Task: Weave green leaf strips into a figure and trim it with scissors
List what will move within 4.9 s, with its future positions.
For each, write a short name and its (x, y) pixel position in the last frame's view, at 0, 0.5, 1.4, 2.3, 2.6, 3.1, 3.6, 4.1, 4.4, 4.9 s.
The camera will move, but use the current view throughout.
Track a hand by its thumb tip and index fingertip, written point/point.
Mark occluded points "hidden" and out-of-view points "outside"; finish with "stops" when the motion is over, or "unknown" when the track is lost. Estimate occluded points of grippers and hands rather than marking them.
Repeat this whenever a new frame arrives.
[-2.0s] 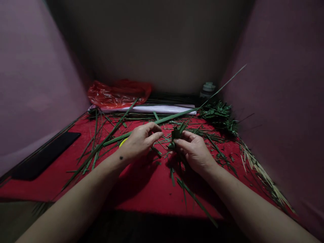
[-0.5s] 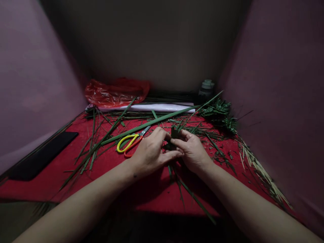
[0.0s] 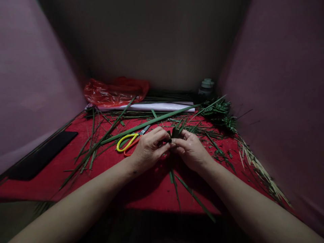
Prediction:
woven green leaf figure: (175, 137) (175, 136) (175, 139) (174, 141) (180, 136) (188, 132) (187, 131) (185, 133) (182, 135) (182, 135)
thin leaf strip: hidden hidden hidden hidden hidden hidden hidden (164, 119) (166, 123) (169, 132)
left hand: (171, 143)/(169, 144) (172, 141)/(167, 143) (169, 137)/(171, 132) (169, 135)/(166, 139) (154, 122)/(152, 125) (161, 125)/(163, 127) (164, 119)/(163, 122) (163, 114)/(161, 113) (166, 122)/(165, 120) (170, 130)/(169, 131)
right hand: (171, 141)/(174, 136) (172, 138)/(173, 133) (170, 143)/(170, 136) (168, 144)/(168, 138) (177, 137)/(179, 132) (186, 130)/(191, 128) (185, 132)/(189, 129) (181, 133)/(183, 131) (180, 135)/(182, 132) (179, 135)/(181, 131)

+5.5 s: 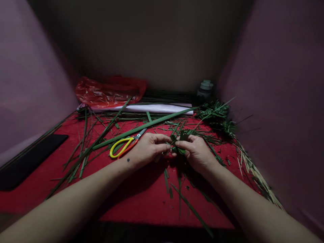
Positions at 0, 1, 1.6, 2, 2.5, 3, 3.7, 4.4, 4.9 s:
left hand: (172, 147)/(175, 146) (172, 150)/(175, 147) (169, 152)/(176, 148) (168, 152)/(176, 148) (169, 152)/(174, 148) (173, 149)/(173, 146) (174, 149)/(176, 146) (174, 147)/(175, 145) (171, 147)/(175, 146)
right hand: (176, 144)/(175, 140) (175, 145)/(175, 141) (175, 145)/(175, 142) (174, 145)/(176, 143) (176, 144)/(177, 146) (177, 144)/(178, 149) (178, 144)/(178, 147) (176, 143)/(176, 143) (176, 142)/(176, 144)

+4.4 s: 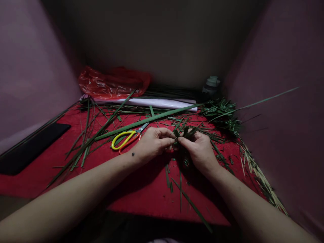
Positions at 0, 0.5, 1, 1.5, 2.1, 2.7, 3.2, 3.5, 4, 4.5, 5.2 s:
left hand: (177, 142)/(178, 140) (174, 142)/(178, 141) (173, 142)/(179, 141) (174, 142)/(179, 141) (175, 143)/(179, 143) (175, 143)/(178, 143) (174, 143)/(175, 147) (178, 142)/(177, 140) (178, 143)/(178, 138) (177, 144)/(178, 139) (177, 140)/(175, 138)
right hand: (179, 138)/(179, 139) (179, 137)/(178, 139) (180, 137)/(179, 138) (181, 138)/(180, 137) (180, 139)/(180, 139) (180, 139)/(183, 139) (180, 141)/(180, 140) (180, 140)/(181, 139) (178, 141)/(181, 140) (177, 141)/(179, 141) (175, 144)/(176, 146)

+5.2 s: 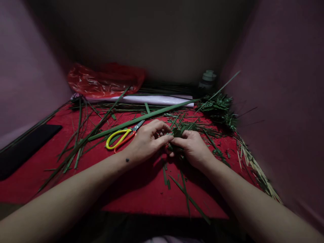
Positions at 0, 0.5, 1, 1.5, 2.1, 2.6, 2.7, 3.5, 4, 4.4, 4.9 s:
woven green leaf figure: (176, 138) (173, 144) (174, 143) (173, 140) (175, 138) (178, 137) stops
thin leaf strip: hidden (156, 116) hidden hidden hidden (172, 131) (171, 130) (172, 136) stops
left hand: (172, 137)/(171, 135) (158, 120)/(161, 121) (170, 136)/(168, 141) (165, 132)/(166, 137) (169, 132)/(169, 136) (169, 133)/(171, 132) (169, 133)/(172, 130) (169, 139)/(174, 137) (170, 139)/(175, 139) (171, 139)/(176, 140) (171, 137)/(174, 137)
right hand: (171, 141)/(172, 143) (165, 147)/(167, 150) (165, 147)/(165, 148) (169, 140)/(171, 136) (174, 139)/(172, 137) (176, 136)/(176, 135) stops

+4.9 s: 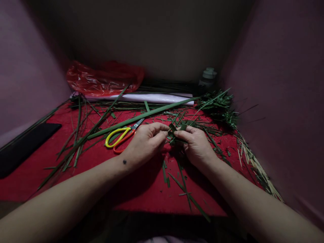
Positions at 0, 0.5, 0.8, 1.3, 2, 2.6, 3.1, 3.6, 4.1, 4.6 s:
woven green leaf figure: (177, 134) (177, 134) (177, 134) (176, 133) (177, 132) (177, 132) (178, 130) stops
left hand: (170, 134)/(173, 134) (169, 135)/(173, 135) (170, 135)/(172, 134) (170, 136)/(174, 134) (173, 136)/(175, 134) (173, 135)/(175, 131) (174, 135)/(176, 129) stops
right hand: (175, 133)/(175, 131) (175, 133)/(175, 131) (175, 132)/(174, 131) (175, 132)/(173, 130) (177, 132)/(176, 135) (180, 133)/(176, 135) (179, 132)/(177, 134) (181, 129)/(178, 130) stops

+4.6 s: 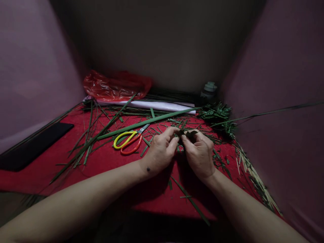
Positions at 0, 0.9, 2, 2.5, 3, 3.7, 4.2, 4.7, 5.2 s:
left hand: (179, 139)/(183, 135) (178, 136)/(178, 138) (177, 138)/(179, 138) (177, 139)/(179, 138) (177, 139)/(180, 138) (175, 140)/(175, 144) stops
right hand: (184, 135)/(183, 137) (183, 134)/(181, 134) (184, 134)/(184, 136) (184, 134)/(187, 138) stops

